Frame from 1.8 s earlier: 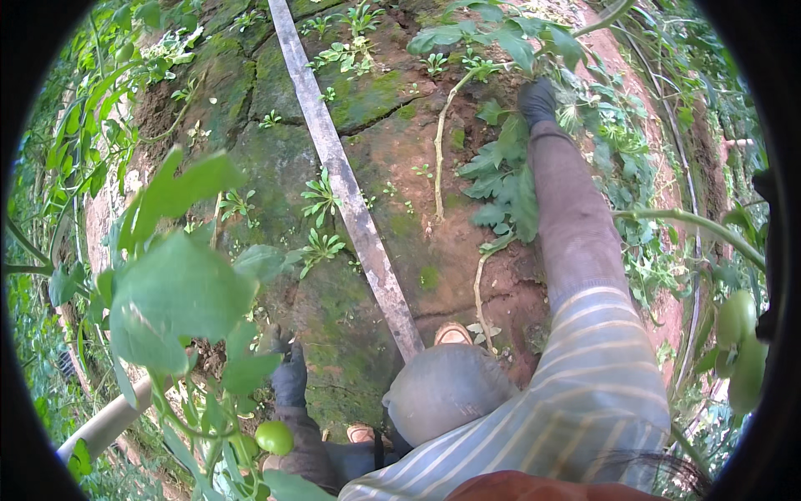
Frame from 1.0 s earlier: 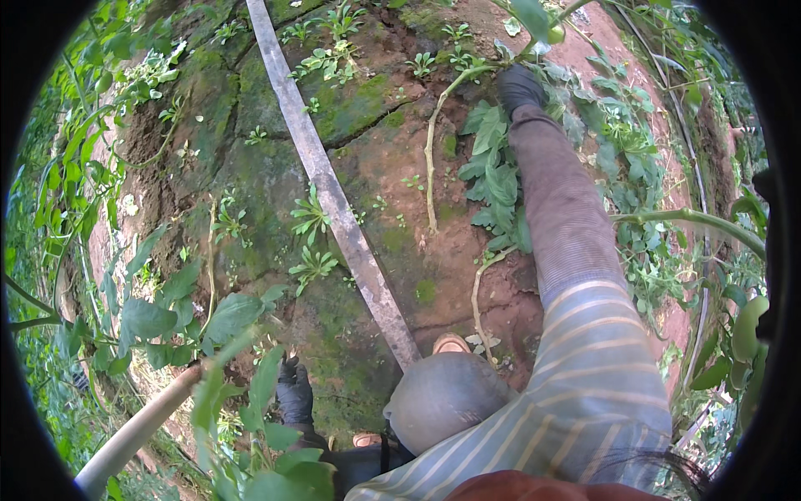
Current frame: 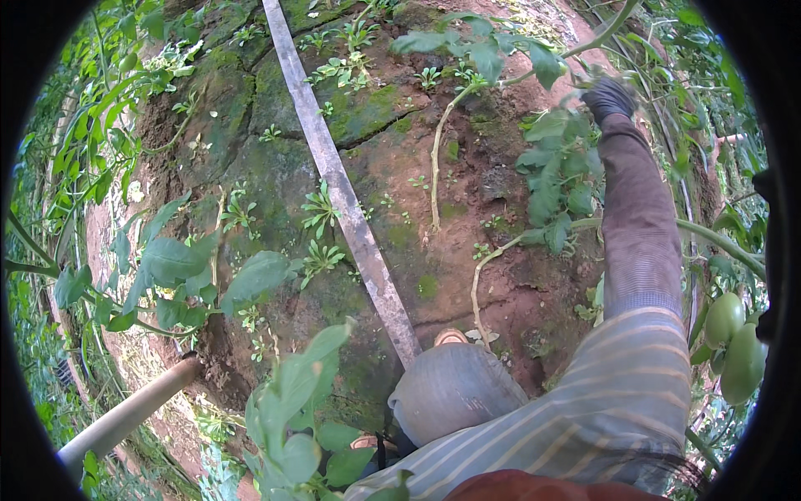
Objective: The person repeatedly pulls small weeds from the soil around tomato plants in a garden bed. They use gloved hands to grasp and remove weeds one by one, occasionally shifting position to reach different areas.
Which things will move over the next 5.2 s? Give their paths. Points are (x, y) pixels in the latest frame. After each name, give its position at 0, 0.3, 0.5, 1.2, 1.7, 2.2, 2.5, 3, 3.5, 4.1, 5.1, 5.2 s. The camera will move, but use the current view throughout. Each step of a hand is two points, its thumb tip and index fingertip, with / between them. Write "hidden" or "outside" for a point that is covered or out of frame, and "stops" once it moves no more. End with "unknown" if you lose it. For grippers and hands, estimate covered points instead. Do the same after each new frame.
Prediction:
large lobed tomato leaf sprig: (553, 172) (519, 150) (497, 162) (497, 157) (504, 166) (580, 134) (586, 153) (586, 153) (586, 153) (586, 153) hidden hidden
small tomato leaf sprig: (482, 48) (482, 48) (478, 29) (461, 173) (483, 188) (574, 121) hidden hidden hidden hidden hidden hidden
left hand: (299, 368)/(284, 352) (299, 371)/(284, 355) (298, 373)/(283, 357) (298, 376)/(282, 361) (297, 376)/(281, 360) (296, 379)/(280, 363) (295, 378)/(280, 362) (301, 375)/(286, 363) (304, 376)/(304, 374) (305, 378)/(298, 368) stops
right hand: (582, 83)/(600, 80) (525, 54)/(516, 65) (520, 37)/(508, 46) (507, 79)/(502, 78) (501, 165)/(488, 133) (588, 86)/(592, 88) (440, 156)/(436, 149) (406, 189)/(406, 185) (378, 212)/(377, 202) (423, 174)/(423, 173) (318, 251)/(321, 250) (317, 251)/(320, 250)

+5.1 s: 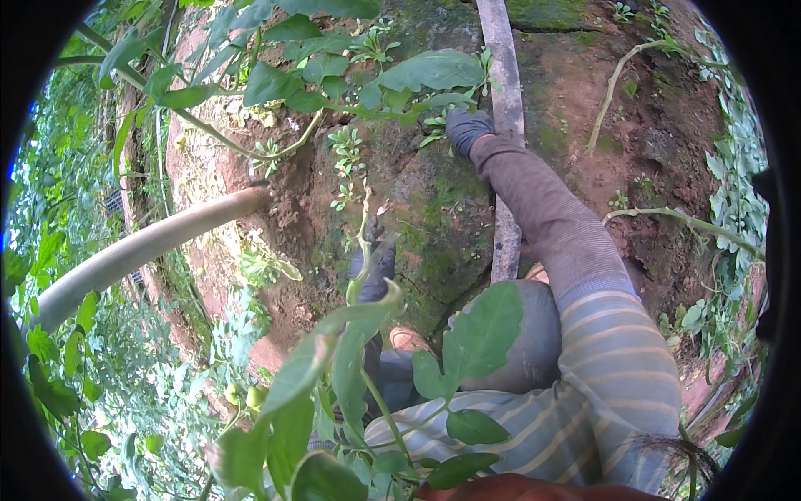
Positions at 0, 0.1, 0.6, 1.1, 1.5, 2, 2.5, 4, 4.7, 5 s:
narrow-leaved rosette weed: (481, 69) (481, 69) (479, 65) (467, 66) hidden hidden hidden (500, 161) stops
light green rosette weed: (441, 128) (437, 128) (451, 131) (451, 131) (439, 129) (439, 131) (441, 134) (483, 146) (481, 147) (479, 138)
small pale leafy weed: (345, 149) (345, 149) (345, 149) (345, 149) (345, 149) (345, 149) (345, 149) (343, 144) (336, 157) (312, 196)
left hand: (394, 246)/(384, 228) (394, 245)/(386, 228) (396, 244)/(390, 229) (399, 247)/(395, 235) (400, 248)/(397, 238) (376, 247)/(375, 238) (352, 206)/(339, 196) (355, 151)/(347, 146) (347, 163)/(343, 161) (323, 199)/(322, 198)
right hand: (451, 118)/(453, 119) (450, 119)/(452, 119) (469, 82)/(472, 82) (477, 77)/(477, 79) (450, 119)/(454, 120) (457, 115)/(459, 117) (457, 131)/(458, 120) (490, 151)/(491, 127) (490, 148)/(493, 135) (488, 141)/(493, 136)

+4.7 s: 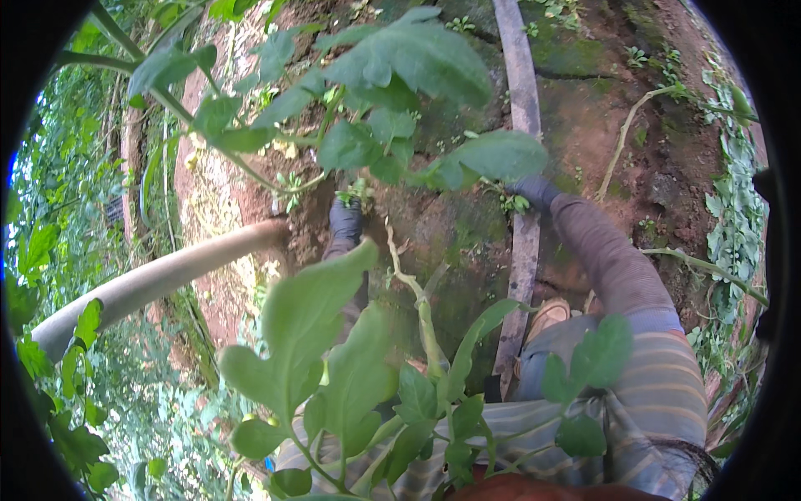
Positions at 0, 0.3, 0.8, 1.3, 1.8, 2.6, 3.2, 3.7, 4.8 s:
long tomato branch with broad leaves: (386, 119) (386, 119) (386, 119) (386, 119) (358, 85) (318, 232) (293, 313) (244, 342) (253, 337)
narrow-leaved rosette weed: (513, 200) (514, 201) (395, 210) (350, 250) (265, 302) hidden hidden hidden hidden
light green rosette weed: (496, 188) (494, 179) (391, 204) (350, 246) (267, 300) hidden hidden hidden hidden
small pale leafy weed: (357, 193) (332, 232) (380, 217) (343, 256) (259, 306) hidden hidden hidden hidden
left hand: (365, 198)/(360, 196) (341, 234)/(340, 233) (399, 229)/(396, 218) (341, 256)/(342, 250) (267, 323)/(247, 319) (288, 312)/(269, 300) (313, 291)/(298, 269) (232, 324)/(220, 323) (465, 349)/(472, 327)
right hand: (506, 190)/(508, 177) (504, 183)/(507, 177) (404, 227)/(410, 228) (390, 239)/(387, 246) (187, 153)/(180, 126) (241, 132)/(235, 142) (267, 221)/(260, 222) (402, 276)/(402, 260) (556, 109)/(554, 119)

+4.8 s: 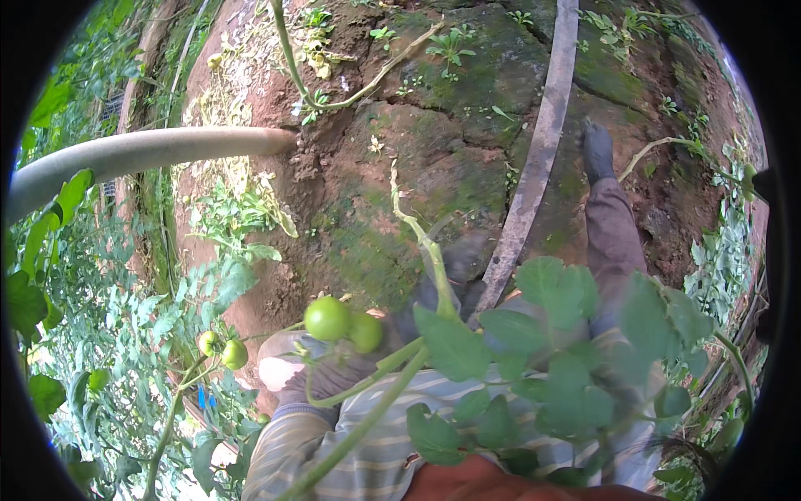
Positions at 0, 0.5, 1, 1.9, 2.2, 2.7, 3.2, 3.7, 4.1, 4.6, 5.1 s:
small broad-leaved seedling: (383, 35) (383, 35) (383, 35) (383, 35) (383, 35) (383, 35) (383, 35) (383, 35) (392, 29) (331, 16) hidden
left hand: (442, 303)/(454, 282) (359, 258)/(334, 215) (286, 244)/(281, 226) (354, 188)/(346, 186) (379, 149)/(377, 143) (382, 128)/(381, 127) (407, 111)/(397, 106) (407, 99)/(397, 96) (398, 61)/(391, 63) (339, 38)/(325, 33) (415, 101)/(411, 96)
right hand: (581, 118)/(577, 126) (677, 193)/(669, 189) (580, 167)/(585, 179) (582, 173)/(588, 183) (586, 175)/(591, 187) (588, 180)/(593, 187) stops

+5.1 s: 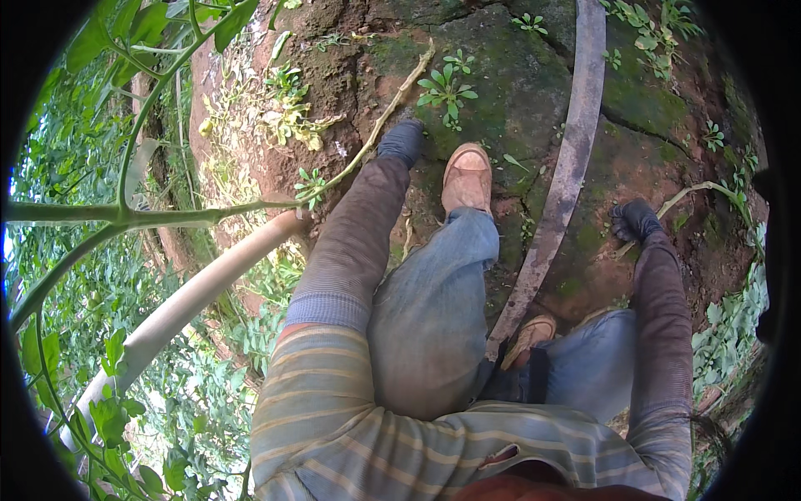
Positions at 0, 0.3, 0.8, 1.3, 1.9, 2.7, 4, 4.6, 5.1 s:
broad green rosette weed: (447, 91) (447, 91) (448, 86) (441, 58) (475, 58) (295, 75) hidden hidden hidden
tiny green weed: (459, 61) (459, 61) (459, 61) (459, 61) (464, 55) (283, 72) hidden hidden hidden
left hand: (423, 139)/(418, 131) (456, 130)/(454, 122) (450, 98)/(441, 93) (445, 72)/(439, 69) (461, 67)/(461, 62) (303, 85)/(294, 89) (369, 68)/(365, 65) (371, 71)/(367, 65) (277, 73)/(265, 72)

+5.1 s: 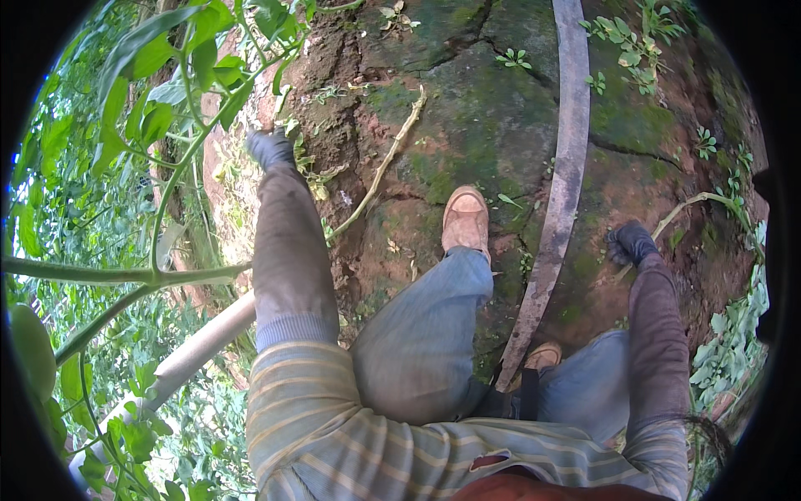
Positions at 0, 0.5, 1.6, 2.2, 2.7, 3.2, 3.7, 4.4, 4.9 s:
yellowed wilted weed: (398, 18) (398, 18) (398, 18) (390, 25) (275, 123) hidden hidden hidden hidden
left hand: (282, 126)/(270, 125) (361, 91)/(356, 78) (391, 50)/(382, 49) (402, 45)/(393, 41) (272, 128)/(256, 126) (441, 120)/(435, 104) (458, 136)/(448, 115) (457, 143)/(453, 123) (457, 136)/(450, 124)
right hand: (612, 234)/(610, 242) (611, 237)/(610, 246) (606, 243)/(610, 255) (605, 253)/(607, 256) (603, 245)/(606, 252) (601, 237)/(600, 245) (598, 198)/(600, 195) (590, 199)/(592, 197) (588, 200)/(591, 197)

